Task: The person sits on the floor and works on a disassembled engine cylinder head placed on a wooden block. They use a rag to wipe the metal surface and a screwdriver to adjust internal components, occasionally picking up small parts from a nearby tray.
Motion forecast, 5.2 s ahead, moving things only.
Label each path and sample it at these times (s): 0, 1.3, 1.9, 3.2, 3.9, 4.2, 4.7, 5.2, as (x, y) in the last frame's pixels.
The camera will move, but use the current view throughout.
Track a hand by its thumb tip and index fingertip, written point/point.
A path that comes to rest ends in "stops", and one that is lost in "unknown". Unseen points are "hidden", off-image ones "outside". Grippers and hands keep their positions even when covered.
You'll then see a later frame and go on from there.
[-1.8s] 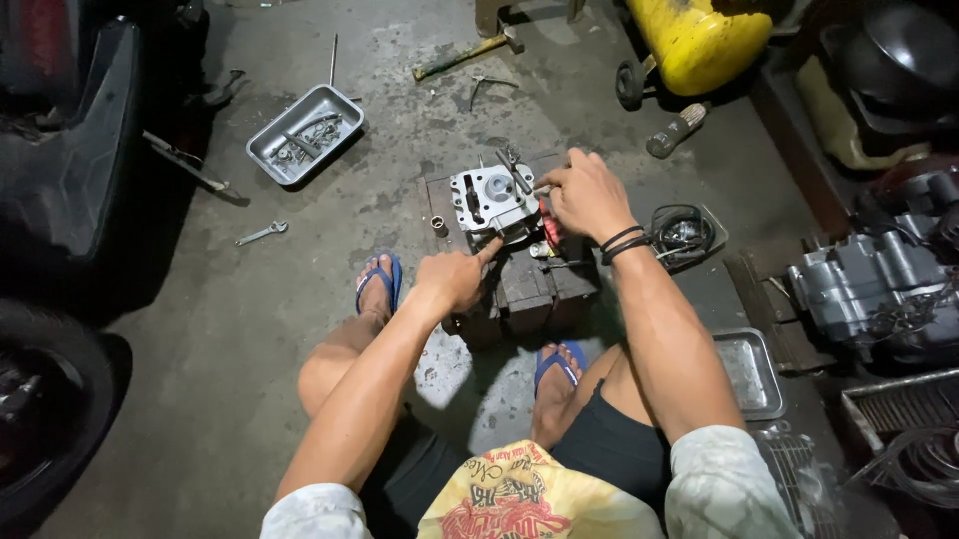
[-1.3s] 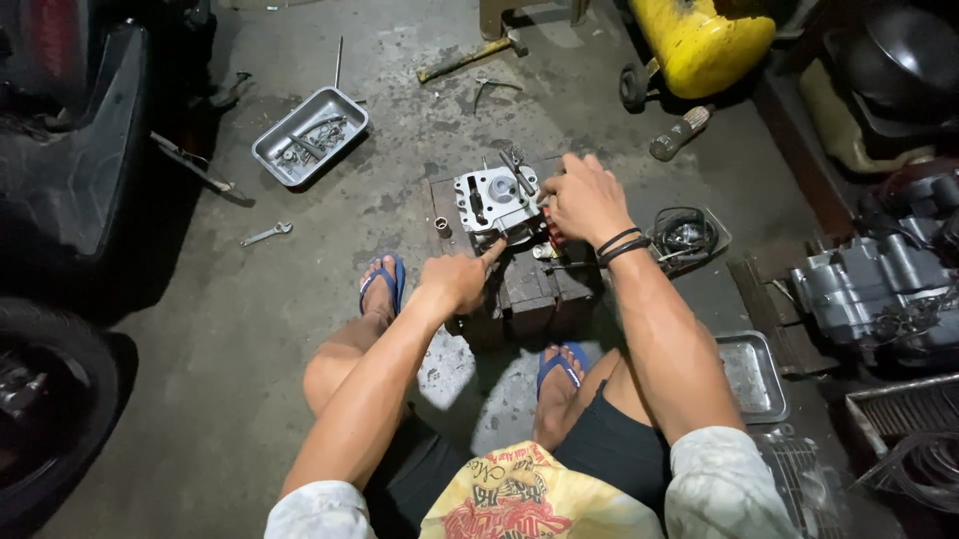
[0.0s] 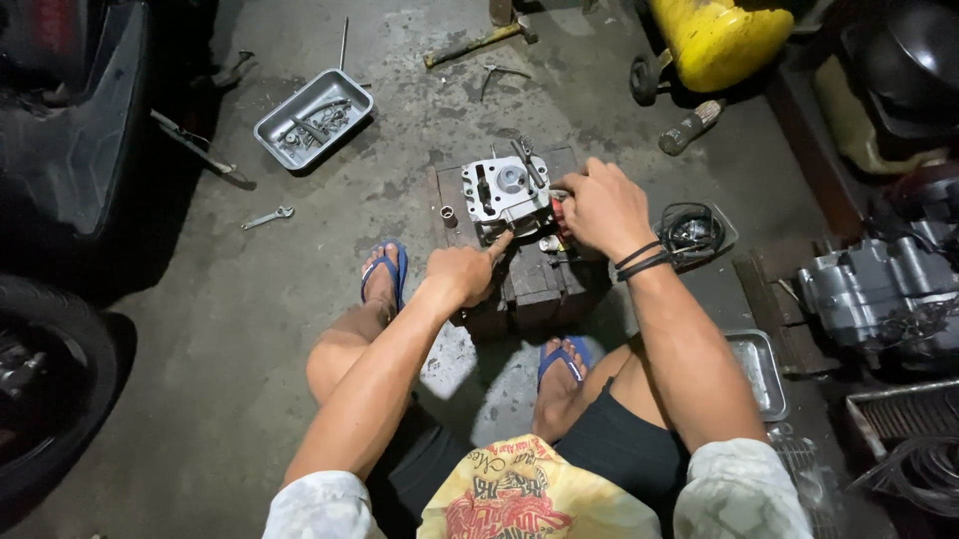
dirty grey rag: hidden (500, 286) (498, 284) (487, 282) (469, 278) (475, 281) stops
left hand: (482, 279)/(503, 235) (473, 255)/(459, 259) (474, 246)/(463, 243) (449, 232)/(452, 229) (451, 166)/(450, 156) (456, 182)/(464, 174) (460, 189)/(464, 188) (448, 206)/(455, 205)
right hand: (571, 202)/(565, 192) (516, 245)/(522, 235) (501, 233)/(496, 223) (504, 240)/(494, 222) (600, 163)/(597, 148) stops

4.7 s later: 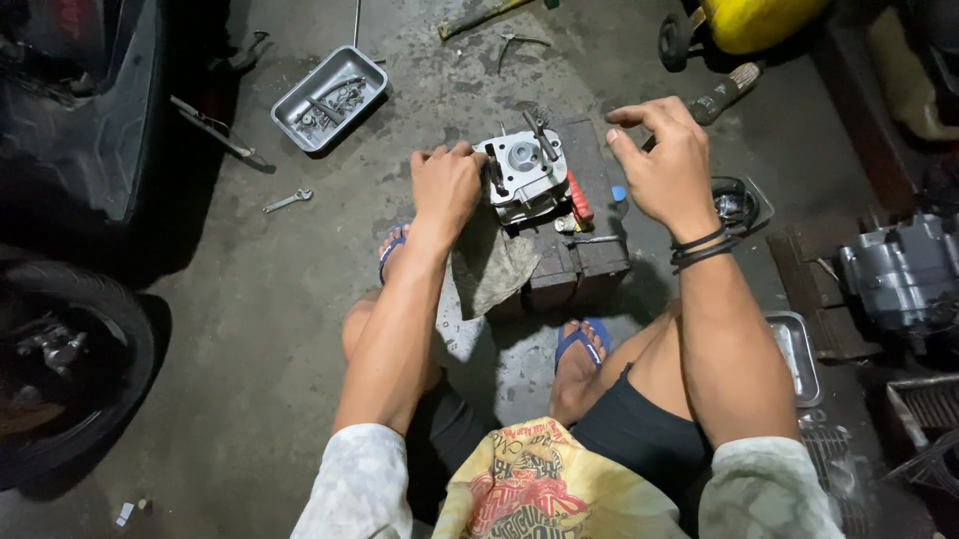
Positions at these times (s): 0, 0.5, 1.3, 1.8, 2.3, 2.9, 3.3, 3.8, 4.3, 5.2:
left hand: (473, 165)/(477, 165) (461, 183)/(469, 182) (483, 191)/(481, 187) (482, 223)/(481, 221) (493, 197)/(492, 194) (489, 205)/(491, 199) (506, 208)/(513, 194) (474, 190)/(478, 181) (485, 216)/(486, 212) (464, 233)/(462, 226)
right hand: (618, 137)/(616, 120) (613, 140)/(611, 122) (608, 142)/(606, 124) (604, 140)/(604, 123) (608, 143)/(606, 124) (609, 142)/(608, 122) (609, 145)/(609, 126) (613, 141)/(613, 123) (607, 140)/(608, 119) (539, 163)/(562, 136)

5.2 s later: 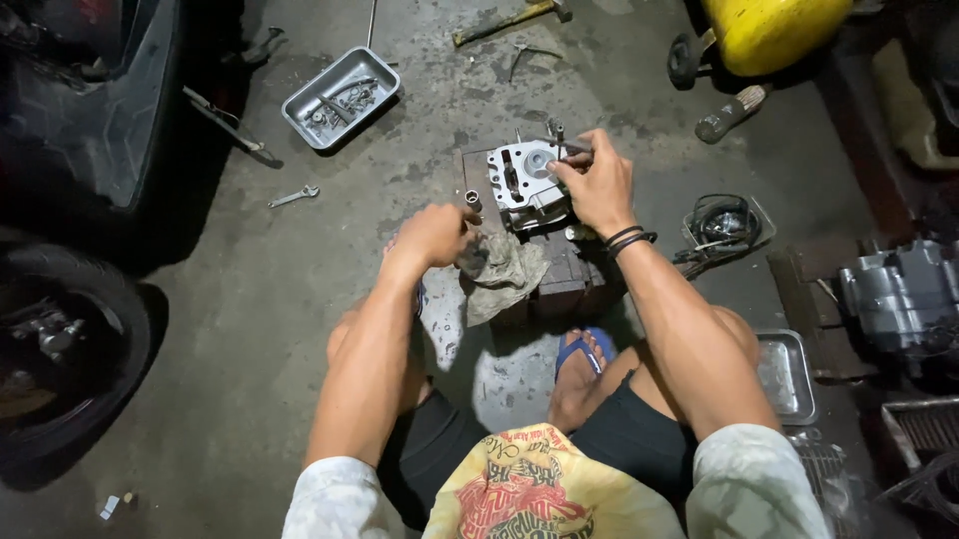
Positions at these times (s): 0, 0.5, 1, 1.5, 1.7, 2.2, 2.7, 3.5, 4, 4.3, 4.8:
left hand: (474, 233)/(472, 227) (470, 228)/(471, 222) (465, 233)/(465, 225) (450, 222)/(443, 210) (461, 209)/(457, 191) (467, 214)/(465, 194) (473, 221)/(464, 200) (466, 222)/(464, 196) (461, 205)/(458, 217) (456, 204)/(451, 212) (454, 203)/(449, 212)
right hand: (551, 168)/(575, 143) (580, 166)/(579, 132) (600, 147)/(599, 127) (572, 163)/(574, 146) (555, 175)/(562, 158) (550, 175)/(561, 161) (567, 165)/(579, 145) (594, 170)/(581, 137) (543, 179)/(554, 171) (548, 172)/(560, 160) (556, 170)/(569, 137)

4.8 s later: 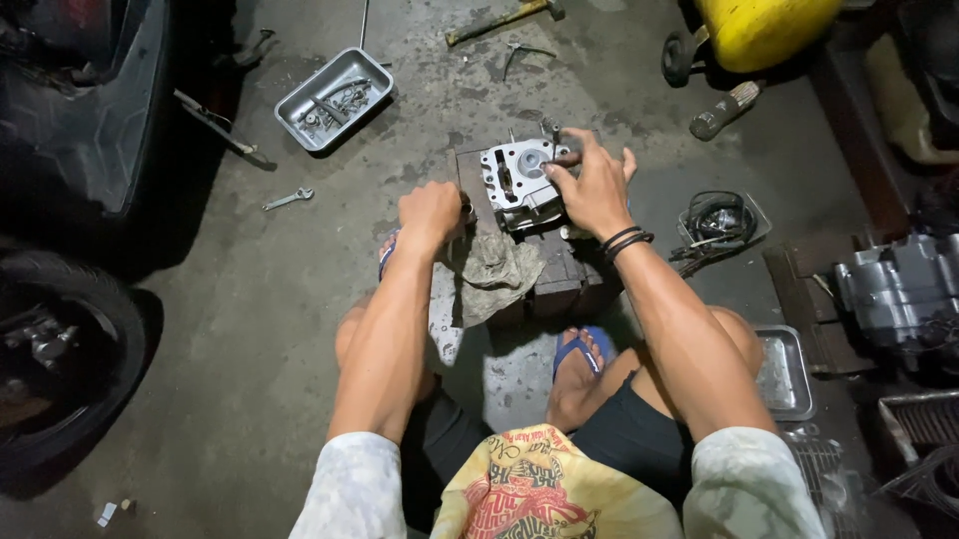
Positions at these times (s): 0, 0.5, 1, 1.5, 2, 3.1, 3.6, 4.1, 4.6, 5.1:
left hand: (450, 203)/(445, 213) (451, 203)/(446, 213) (459, 212)/(452, 219) (467, 224)/(451, 224) (473, 227)/(450, 221) (554, 133)/(558, 113) (559, 143)/(561, 133) (556, 137)/(557, 127) stops
right hand: (551, 169)/(564, 136) (547, 174)/(554, 167) (556, 169)/(557, 143) (537, 168)/(559, 151) (549, 163)/(555, 161) (562, 170)/(556, 158) (549, 166)/(569, 159) (553, 176)/(554, 164) (557, 173)/(548, 169) (556, 183)/(556, 159)

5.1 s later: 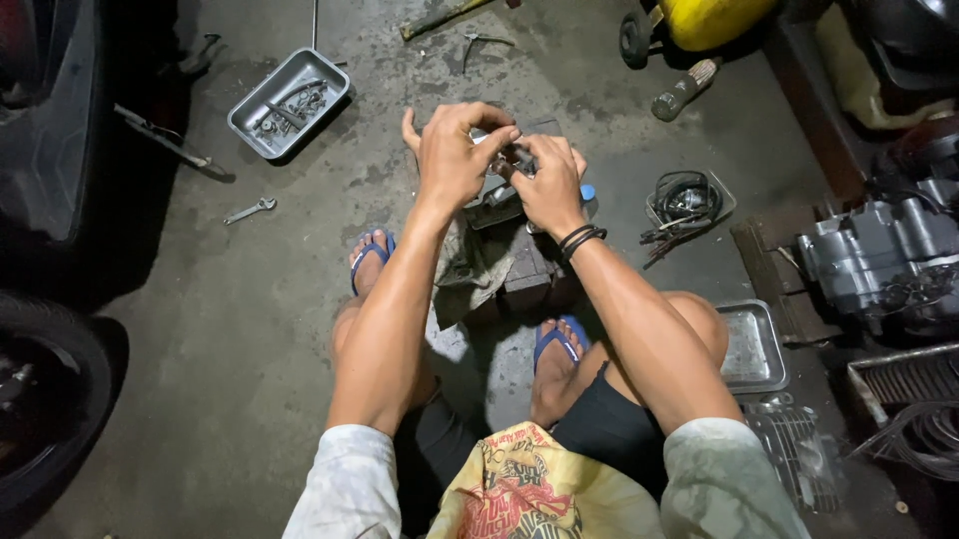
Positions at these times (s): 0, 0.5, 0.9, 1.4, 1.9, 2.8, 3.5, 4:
left hand: (515, 128)/(509, 123) (511, 131)/(506, 116) (512, 132)/(507, 118) (512, 129)/(509, 115) (512, 129)/(511, 115) (510, 129)/(511, 115) (508, 126)/(501, 109) (453, 108)/(454, 106)
right hand: (517, 176)/(515, 152) (515, 164)/(507, 144) (508, 165)/(520, 145) (528, 167)/(518, 129) (503, 168)/(519, 144) (501, 171)/(515, 133) (512, 164)/(520, 137) (523, 169)/(517, 130)

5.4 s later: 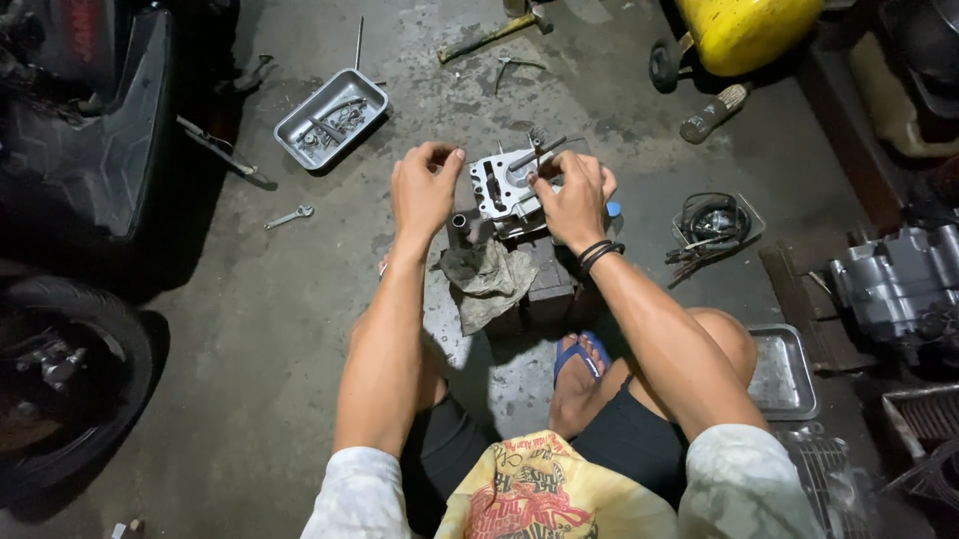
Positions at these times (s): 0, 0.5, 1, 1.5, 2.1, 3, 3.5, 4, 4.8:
metal T-handle wrench: (536, 154) (534, 151) (532, 147) (534, 158) (642, 89) (578, 91) (541, 106) (536, 140) (530, 130)
left hand: (459, 155)/(454, 156) (464, 152)/(458, 146) (466, 151)/(460, 142) (456, 151)/(455, 141) (453, 152)/(452, 145) (435, 156)/(439, 149) (425, 158)/(426, 150) (425, 155)/(423, 142) (469, 133)/(466, 116)
right hand: (537, 181)/(547, 171) (551, 176)/(573, 125) (563, 158)/(564, 133) (530, 180)/(540, 169) (639, 86)/(625, 78) (562, 97)/(561, 115) (537, 120)/(536, 123) (538, 161)/(541, 147) (535, 147)/(528, 145)

